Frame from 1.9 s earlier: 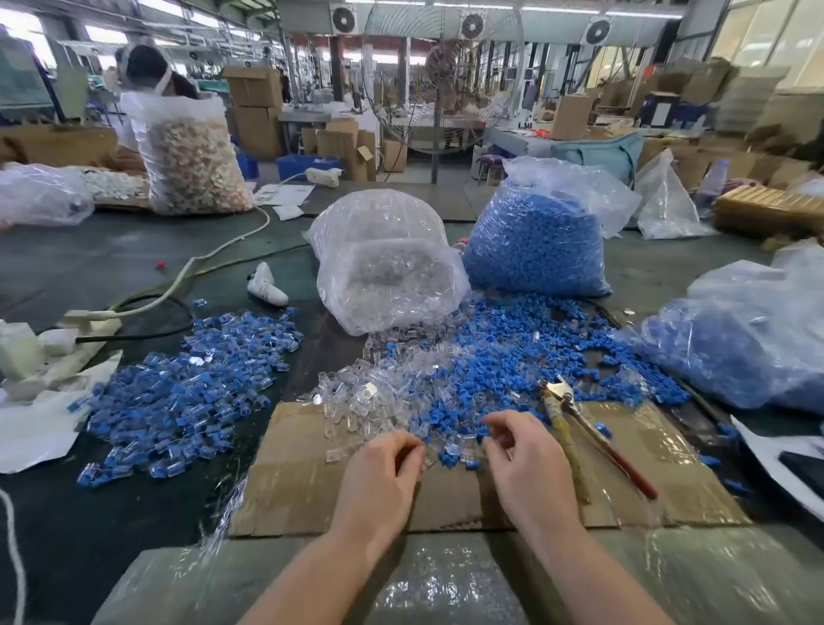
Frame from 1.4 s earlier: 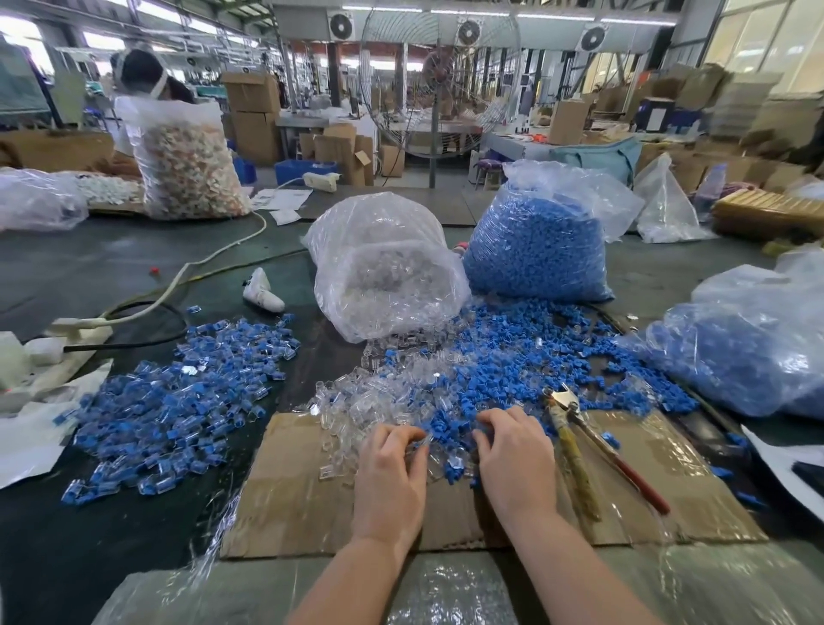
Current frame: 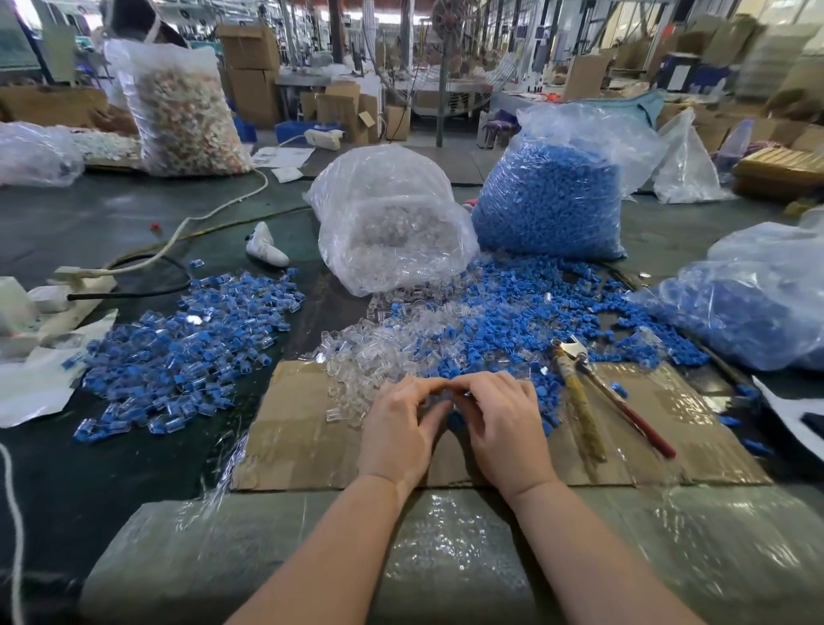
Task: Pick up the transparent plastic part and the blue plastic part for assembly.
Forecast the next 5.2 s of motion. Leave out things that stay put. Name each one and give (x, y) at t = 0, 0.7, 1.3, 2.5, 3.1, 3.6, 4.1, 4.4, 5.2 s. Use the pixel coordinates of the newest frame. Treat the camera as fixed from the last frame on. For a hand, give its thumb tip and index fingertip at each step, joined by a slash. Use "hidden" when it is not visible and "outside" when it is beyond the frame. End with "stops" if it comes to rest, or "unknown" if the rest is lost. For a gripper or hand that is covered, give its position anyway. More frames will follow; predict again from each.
pliers with red and yellow handles: (594, 393) (594, 393) (594, 393) (594, 393) (594, 393) (594, 393) (594, 393) (594, 393) (580, 380)
left hand: (448, 394)/(451, 373) (441, 394)/(441, 383) (444, 401)/(443, 391) (442, 397)/(450, 385) (443, 402)/(449, 387) (457, 412)/(470, 405) (453, 403)/(460, 398) (453, 403)/(457, 398) (448, 388)/(449, 385)
right hand: (456, 399)/(451, 392) (477, 412)/(466, 400) (486, 425)/(472, 404) (478, 424)/(469, 413) (470, 405)/(466, 401) (463, 413)/(471, 414) (465, 408)/(459, 399) (460, 407)/(457, 402) (566, 391)/(606, 385)

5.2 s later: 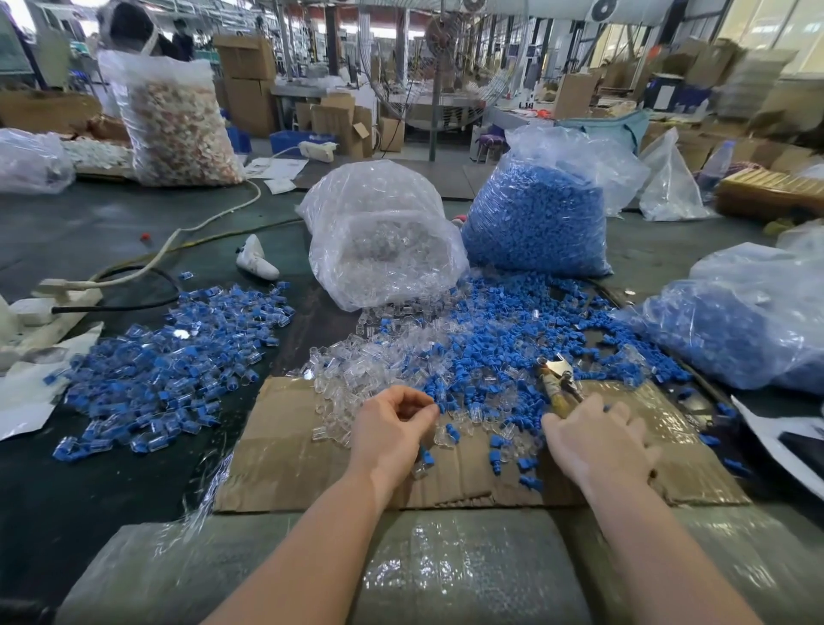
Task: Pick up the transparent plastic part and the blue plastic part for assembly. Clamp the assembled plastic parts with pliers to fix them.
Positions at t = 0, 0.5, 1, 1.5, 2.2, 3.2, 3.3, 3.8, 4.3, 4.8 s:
pliers with red and yellow handles: (565, 397) (501, 377) (475, 420) (469, 422) (466, 424) (460, 425) (473, 409) (564, 402) (565, 405) (587, 420)
blue and clear plastic part: hidden hidden hidden (418, 377) (417, 377) (416, 372) (401, 370) hidden hidden hidden
left hand: (435, 406)/(435, 403) (439, 378)/(436, 376) (419, 380)/(419, 379) (411, 379)/(410, 377) (407, 376)/(408, 375) (406, 375)/(404, 372) (394, 370)/(395, 369) (266, 392)/(271, 382) (400, 417)/(400, 400) (469, 450)/(466, 423)
right hand: (551, 408)/(591, 402) (492, 392)/(502, 408) (479, 452)/(473, 444) (484, 469)/(467, 452) (479, 468)/(472, 447) (443, 467)/(441, 453) (458, 443)/(455, 423) (540, 413)/(584, 382) (546, 403)/(586, 387) (518, 411)/(509, 398)

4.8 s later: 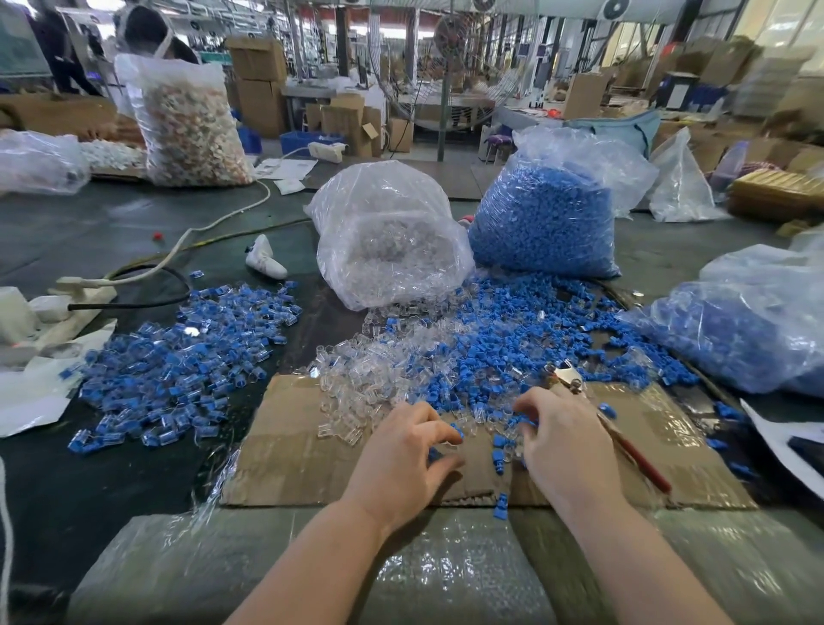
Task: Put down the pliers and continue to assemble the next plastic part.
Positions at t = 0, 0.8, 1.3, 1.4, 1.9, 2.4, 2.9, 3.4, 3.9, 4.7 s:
blue and clear plastic part: hidden (457, 418) (451, 401) (445, 402) hidden hidden hidden hidden hidden hidden
left hand: (472, 449)/(469, 423) (454, 411)/(452, 397) (452, 406)/(457, 395) (444, 407)/(447, 399) (425, 406)/(432, 391) (431, 414)/(433, 408) (431, 412)/(439, 388) (430, 402)/(435, 401) (431, 400)/(438, 400) (427, 396)/(433, 393)
right hand: (521, 412)/(513, 399) (470, 406)/(460, 393) (455, 399)/(448, 390) (466, 409)/(452, 395) (454, 409)/(454, 410) (461, 412)/(457, 414) (474, 408)/(463, 397) (454, 384)/(457, 383) (459, 384)/(457, 378) (459, 374)/(451, 370)

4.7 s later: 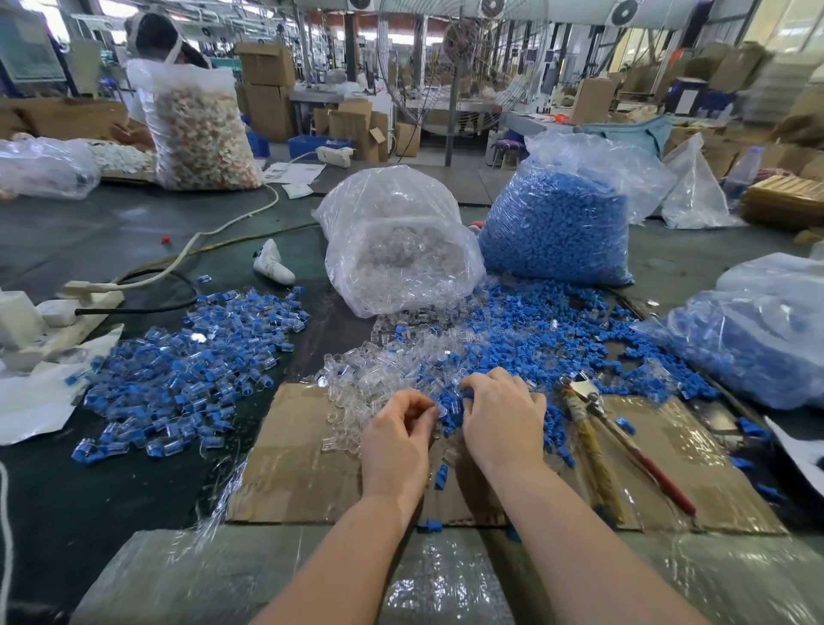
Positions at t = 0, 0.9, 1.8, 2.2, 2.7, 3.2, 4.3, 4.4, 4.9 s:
pliers with red and yellow handles: (608, 437) (608, 437) (608, 437) (608, 437) (608, 437) (608, 437) (591, 413) (586, 410) (494, 411)
blue and clear plastic part: hidden hidden hidden hidden hidden (447, 419) hidden hidden (440, 369)
left hand: (439, 409)/(445, 405) (437, 409)/(439, 407) (442, 412)/(445, 409) (441, 410)/(445, 406) (440, 414)/(442, 411) (442, 416)/(445, 413) (444, 404)/(443, 399) (444, 399)/(442, 395) (436, 366)/(434, 367)
right hand: (471, 385)/(462, 381) (469, 406)/(467, 415) (487, 369)/(484, 368) (480, 373)/(473, 372) (454, 412)/(458, 425) (445, 416)/(447, 414) (577, 425)/(604, 420) (577, 419)/(600, 423) (477, 407)/(488, 425)

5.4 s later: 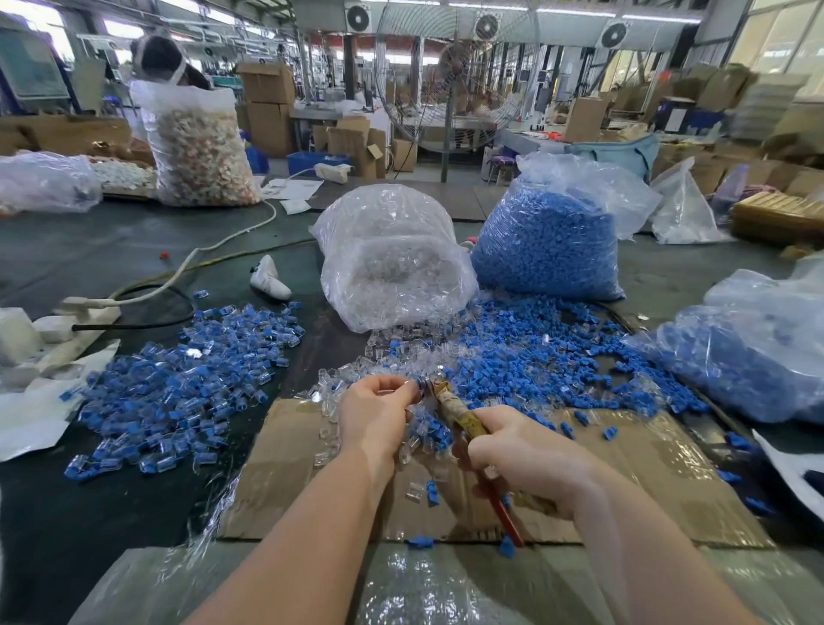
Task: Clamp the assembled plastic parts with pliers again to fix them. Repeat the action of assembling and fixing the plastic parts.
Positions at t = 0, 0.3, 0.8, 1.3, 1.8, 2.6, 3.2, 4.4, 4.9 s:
pliers with red and yellow handles: (470, 432) (469, 431) (481, 417) (562, 420) (565, 420) (585, 442) stops
blue and clear plastic part: (422, 387) (425, 389) (374, 401) (323, 413) (274, 425) stops
left hand: (413, 378)/(414, 382) (417, 384)/(417, 387) (400, 380)/(401, 381) (277, 399)/(280, 392) (398, 418)/(399, 403) (422, 431)/(421, 415) (446, 452)/(440, 426) (436, 444)/(440, 435) (430, 435)/(435, 426)
right hand: (468, 458)/(467, 448) (479, 455)/(472, 448) (468, 448)/(468, 412) (532, 418)/(569, 423) (541, 414)/(577, 426) (534, 422)/(522, 416) (445, 439)/(444, 434) (460, 436)/(454, 436) (433, 457)/(440, 462)

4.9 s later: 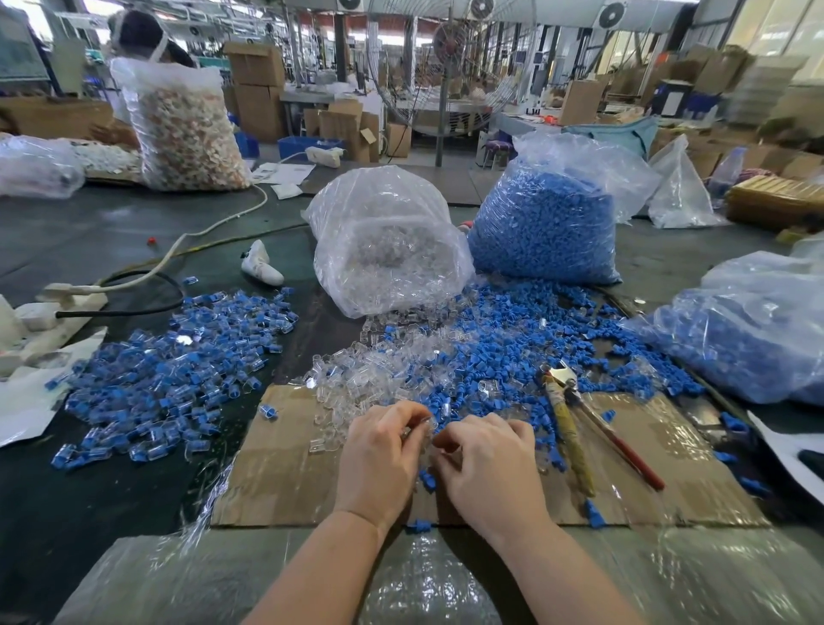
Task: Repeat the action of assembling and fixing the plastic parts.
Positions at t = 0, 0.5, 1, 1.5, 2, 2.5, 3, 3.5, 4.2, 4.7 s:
small blue plastic part: (427, 479) hidden hidden hidden hidden (434, 418) (437, 423) (439, 429) (445, 418) (452, 408)
left hand: (428, 420)/(432, 410) (426, 418)/(430, 410) (427, 420)/(430, 411) (425, 423)/(430, 413) (421, 422)/(430, 419) (419, 421)/(428, 415) (422, 424)/(428, 417) (431, 431)/(438, 420) (439, 420)/(447, 418) (442, 404)/(447, 403)
right hand: (431, 442)/(437, 447) (432, 442)/(424, 443) (449, 418)/(439, 416) (415, 451)/(426, 447) (398, 466)/(399, 442) (446, 419)/(433, 411) (427, 424)/(436, 438) (432, 432)/(447, 451) (443, 410)/(451, 426) (457, 395)/(454, 410)

